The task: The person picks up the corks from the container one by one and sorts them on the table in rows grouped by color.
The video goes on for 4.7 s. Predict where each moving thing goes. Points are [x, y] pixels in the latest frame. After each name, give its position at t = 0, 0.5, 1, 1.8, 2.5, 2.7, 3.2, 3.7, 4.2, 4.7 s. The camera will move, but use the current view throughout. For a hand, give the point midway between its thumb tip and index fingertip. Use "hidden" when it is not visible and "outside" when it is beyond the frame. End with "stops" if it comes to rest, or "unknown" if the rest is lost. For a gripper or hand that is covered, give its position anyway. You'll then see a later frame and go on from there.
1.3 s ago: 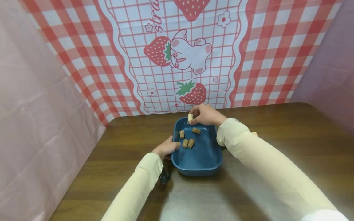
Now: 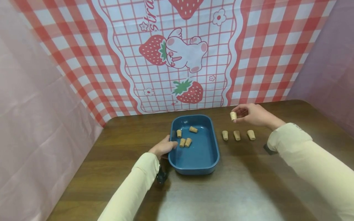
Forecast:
light beige cork: [233, 116] [253, 122] [262, 131] [263, 134] stops
right hand: [236, 117] [255, 123] [264, 132] [265, 135] [253, 124] [244, 125] [221, 127] [201, 125] [189, 127] [189, 139]

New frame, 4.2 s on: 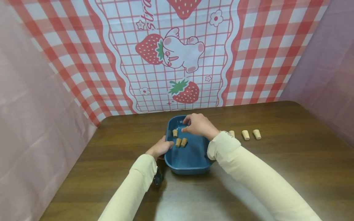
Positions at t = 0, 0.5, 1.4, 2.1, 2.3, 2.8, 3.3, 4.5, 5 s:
brown cork: [184, 142] [184, 142] hidden hidden [184, 130] [201, 126] [216, 131] [223, 148] [222, 148]
right hand: [186, 127] [185, 139] [186, 143] [186, 135] [187, 130] [202, 126] [217, 132] [225, 150] [225, 150]

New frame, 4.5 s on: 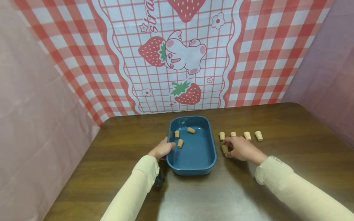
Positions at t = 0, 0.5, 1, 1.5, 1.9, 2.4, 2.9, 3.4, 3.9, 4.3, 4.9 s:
brown cork: [180, 144] [180, 144] [180, 144] [180, 144] [180, 144] [180, 144] [180, 144] [180, 144] [180, 145] [180, 141] [181, 137]
right hand: [226, 151] [226, 151] [227, 150] [227, 150] [222, 135] [205, 127] [186, 130] [180, 135] [181, 141] [181, 144] [184, 139]

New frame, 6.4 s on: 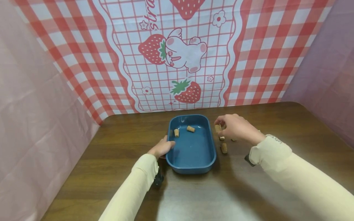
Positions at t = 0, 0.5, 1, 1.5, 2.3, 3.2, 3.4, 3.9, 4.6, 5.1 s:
brown cork: [218, 129] [232, 136] [239, 146] stops
right hand: [219, 129] [234, 137] [240, 146] [237, 148] [239, 149] [232, 126] [222, 120] [198, 118] [188, 121] [192, 123]

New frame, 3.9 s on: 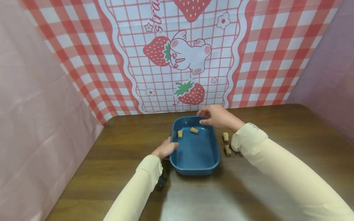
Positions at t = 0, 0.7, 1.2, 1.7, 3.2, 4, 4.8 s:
brown cork: [194, 130] [194, 130] [193, 130] [192, 130] [192, 124] [213, 123] [235, 128]
right hand: [202, 119] [191, 123] [195, 125] [195, 128] [195, 123] [216, 124] [237, 129]

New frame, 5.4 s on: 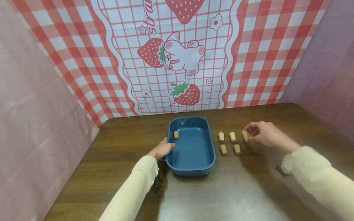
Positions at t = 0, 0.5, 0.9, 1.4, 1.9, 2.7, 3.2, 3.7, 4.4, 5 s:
brown cork: [245, 135] [250, 145] [251, 148] [250, 148] [251, 148] [251, 149] [251, 149] [251, 149] [251, 149] hidden
right hand: [247, 135] [252, 145] [253, 149] [253, 150] [254, 150] [255, 150] [255, 150] [251, 145] [232, 123] [205, 123]

